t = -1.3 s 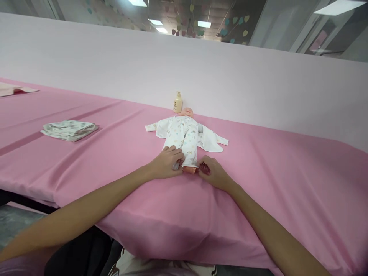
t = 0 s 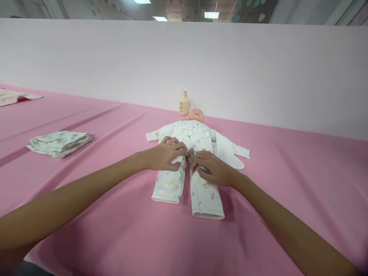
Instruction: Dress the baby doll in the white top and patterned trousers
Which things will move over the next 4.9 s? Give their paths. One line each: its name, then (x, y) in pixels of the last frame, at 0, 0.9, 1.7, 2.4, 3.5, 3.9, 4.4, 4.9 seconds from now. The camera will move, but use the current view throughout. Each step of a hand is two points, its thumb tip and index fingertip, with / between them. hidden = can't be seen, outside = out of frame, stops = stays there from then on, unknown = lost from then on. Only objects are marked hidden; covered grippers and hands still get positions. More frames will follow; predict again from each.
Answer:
patterned baby trousers: (191, 165) (190, 161) (185, 142) (185, 141) (187, 161) stops
left hand: (180, 163)/(185, 159) (177, 156)/(178, 153) (173, 152)/(175, 147) (174, 145)/(175, 146) (180, 165)/(186, 151) (172, 182)/(187, 166) (158, 161)/(168, 156) (163, 169)/(181, 179)
right hand: (199, 167)/(195, 172) (187, 162)/(191, 159) (198, 156)/(196, 154) (201, 152)/(201, 152) (192, 176)/(184, 169) (195, 198)/(182, 186) (220, 182)/(206, 170) (204, 182)/(186, 170)

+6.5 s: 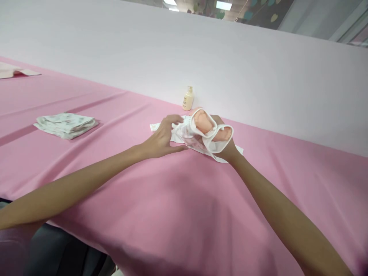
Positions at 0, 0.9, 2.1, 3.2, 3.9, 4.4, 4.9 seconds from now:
patterned baby trousers: hidden (211, 128) (195, 147) (198, 164) stops
white baby top: (183, 132) (190, 136) (201, 131) (200, 131) (203, 127) (200, 132) (199, 134)
baby doll: hidden (208, 124) (200, 131) (199, 128) stops
left hand: (187, 149)/(185, 122) (171, 148)/(173, 147) (199, 197)/(208, 187) (168, 136)/(160, 136) (189, 124)/(185, 123) (195, 120)/(188, 123) (196, 116)/(190, 115)

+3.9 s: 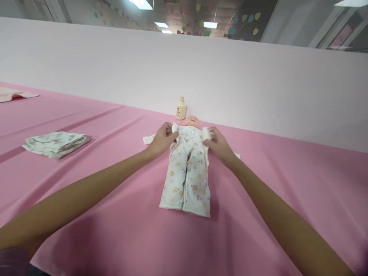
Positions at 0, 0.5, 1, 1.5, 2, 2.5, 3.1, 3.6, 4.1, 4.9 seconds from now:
left hand: (178, 134)/(173, 133) (184, 129)/(178, 132) (187, 124)/(181, 125) (195, 120)/(191, 123) (181, 154)/(183, 147) (182, 156)/(183, 156) (170, 161)/(166, 159) (166, 162)/(160, 164) (172, 157)/(173, 150) (182, 148)/(182, 148)
right hand: (204, 145)/(203, 138) (202, 132)/(201, 138) (194, 128)/(200, 132) (195, 124)/(201, 130) (191, 158)/(195, 156) (194, 156)/(198, 160) (211, 170)/(212, 166) (211, 175)/(218, 180) (199, 165)/(203, 164) (192, 147)/(196, 154)

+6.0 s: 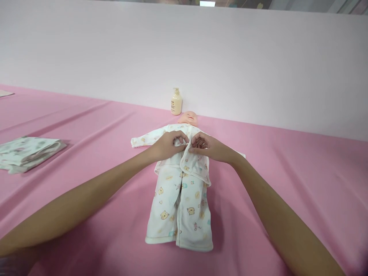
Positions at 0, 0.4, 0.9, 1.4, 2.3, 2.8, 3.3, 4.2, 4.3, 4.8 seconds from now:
left hand: (186, 146)/(187, 144) (188, 144)/(187, 143) (189, 146)/(186, 142) (192, 147)/(184, 140) (189, 146)/(182, 140) (192, 147)/(185, 144) (190, 145)/(179, 142) (191, 145)/(178, 140) (191, 145)/(177, 140) (190, 147)/(181, 141)
right hand: (190, 150)/(192, 145) (188, 149)/(194, 144) (186, 148)/(191, 143) (186, 148)/(191, 143) (190, 145)/(185, 135) (191, 146)/(183, 132) (187, 145)/(187, 137) (186, 145)/(188, 138) (186, 145)/(189, 142) (189, 145)/(188, 145)

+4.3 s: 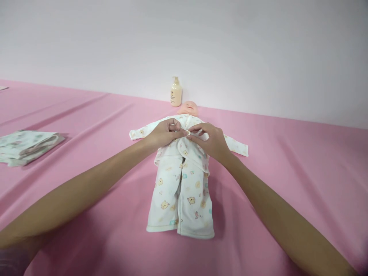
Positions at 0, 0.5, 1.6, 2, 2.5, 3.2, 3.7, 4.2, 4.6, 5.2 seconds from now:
left hand: (192, 135)/(177, 130) (191, 138)/(181, 131) (193, 135)/(178, 131) (194, 135)/(180, 131) (191, 135)/(184, 131) (190, 135)/(184, 130) (181, 150)/(181, 137) (189, 141)/(186, 133) (188, 136)/(188, 131) (186, 132)/(188, 129)
right hand: (187, 135)/(189, 132) (190, 135)/(189, 135) (189, 136)/(189, 135) (190, 137)/(193, 139) (189, 135)/(192, 134) (188, 133)/(191, 133) (187, 160)/(186, 138) (204, 139)/(201, 147) (199, 138)/(197, 147) (202, 137)/(197, 143)

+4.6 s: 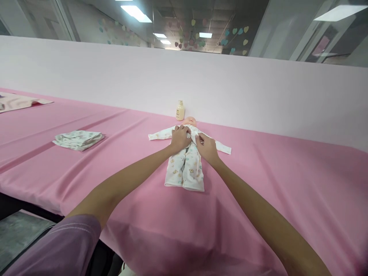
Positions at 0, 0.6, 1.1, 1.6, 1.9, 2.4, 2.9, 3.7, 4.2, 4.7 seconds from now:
left hand: (189, 137)/(190, 134) (189, 134)/(190, 132) (190, 135)/(191, 132) (188, 148)/(185, 135) (185, 146)/(184, 145) (183, 148)/(183, 150) (191, 131)/(190, 130) stops
right hand: (196, 136)/(195, 141) (198, 135)/(195, 139) (189, 143)/(191, 140) (195, 145)/(196, 145) (194, 146)/(195, 147) (191, 152)/(188, 152) (197, 132)/(192, 129) (193, 131)/(194, 132) stops

